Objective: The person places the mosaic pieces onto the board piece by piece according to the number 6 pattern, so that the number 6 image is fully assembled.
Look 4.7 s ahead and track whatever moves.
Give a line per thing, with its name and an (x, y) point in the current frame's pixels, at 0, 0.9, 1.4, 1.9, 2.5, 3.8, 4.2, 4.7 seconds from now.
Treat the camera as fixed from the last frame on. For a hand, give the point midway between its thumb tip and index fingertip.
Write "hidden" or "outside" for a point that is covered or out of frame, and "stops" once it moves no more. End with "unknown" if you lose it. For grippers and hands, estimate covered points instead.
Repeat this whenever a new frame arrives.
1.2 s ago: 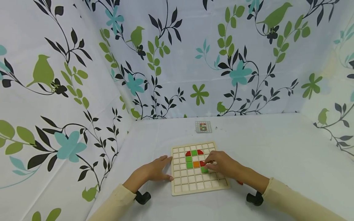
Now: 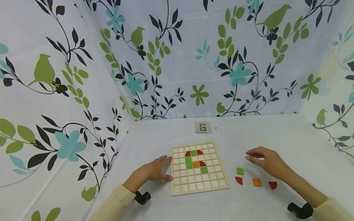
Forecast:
red quarter-circle tile: (273, 185) (273, 185) (273, 185) (272, 184) (272, 183) (228, 162) (216, 167) (208, 175)
right hand: (242, 157) (270, 182) (270, 184) (269, 184) (269, 183) (225, 164) (213, 168) (205, 178)

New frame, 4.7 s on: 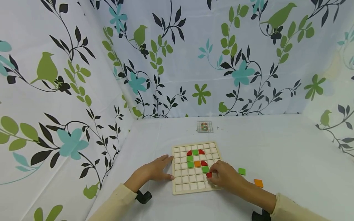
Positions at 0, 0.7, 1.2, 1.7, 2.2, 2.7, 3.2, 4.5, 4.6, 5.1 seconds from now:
right hand: (206, 177) (205, 179) (203, 179) (201, 178) (200, 179) (208, 169) (230, 163) (255, 184) stops

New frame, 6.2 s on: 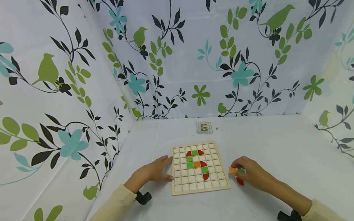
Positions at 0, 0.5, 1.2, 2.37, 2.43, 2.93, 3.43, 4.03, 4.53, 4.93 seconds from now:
orange square tile: (233, 170) (217, 169) (202, 174) (198, 175) stops
right hand: (229, 171) (213, 170) (198, 175) (195, 177) (195, 177) (195, 179) (195, 180) (195, 178) (208, 168) (226, 164)

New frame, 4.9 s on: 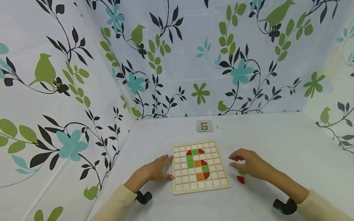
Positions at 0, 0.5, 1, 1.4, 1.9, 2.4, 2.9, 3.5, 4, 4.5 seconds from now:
red quarter-circle tile: (241, 179) (241, 179) (241, 179) (240, 180) (239, 180) (239, 180) (235, 175) (219, 168) (207, 168) (196, 172)
right hand: (226, 163) (237, 176) (238, 183) (237, 182) (236, 181) (236, 181) (232, 178) (217, 169) (204, 169) (194, 174)

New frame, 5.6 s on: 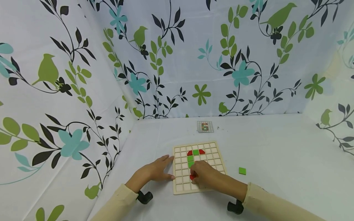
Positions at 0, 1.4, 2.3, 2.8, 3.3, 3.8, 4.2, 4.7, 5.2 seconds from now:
green square tile: (242, 171) (242, 171) (242, 171) (242, 171) (242, 171) (243, 171) (242, 171) (242, 171) (230, 164)
right hand: (189, 180) (191, 178) (224, 159) (239, 163) (239, 172) (238, 171) (238, 172) (238, 172) (228, 166)

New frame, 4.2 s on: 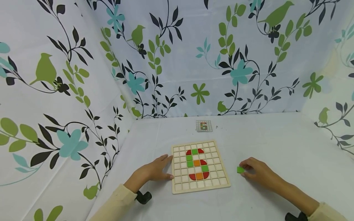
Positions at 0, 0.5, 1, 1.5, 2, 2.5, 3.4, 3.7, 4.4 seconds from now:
green square tile: (241, 169) (240, 170) (229, 163) (211, 162) (198, 167) (194, 168) (193, 169) (192, 170) hidden
right hand: (237, 171) (236, 171) (226, 165) (208, 164) (194, 167) (191, 168) stops

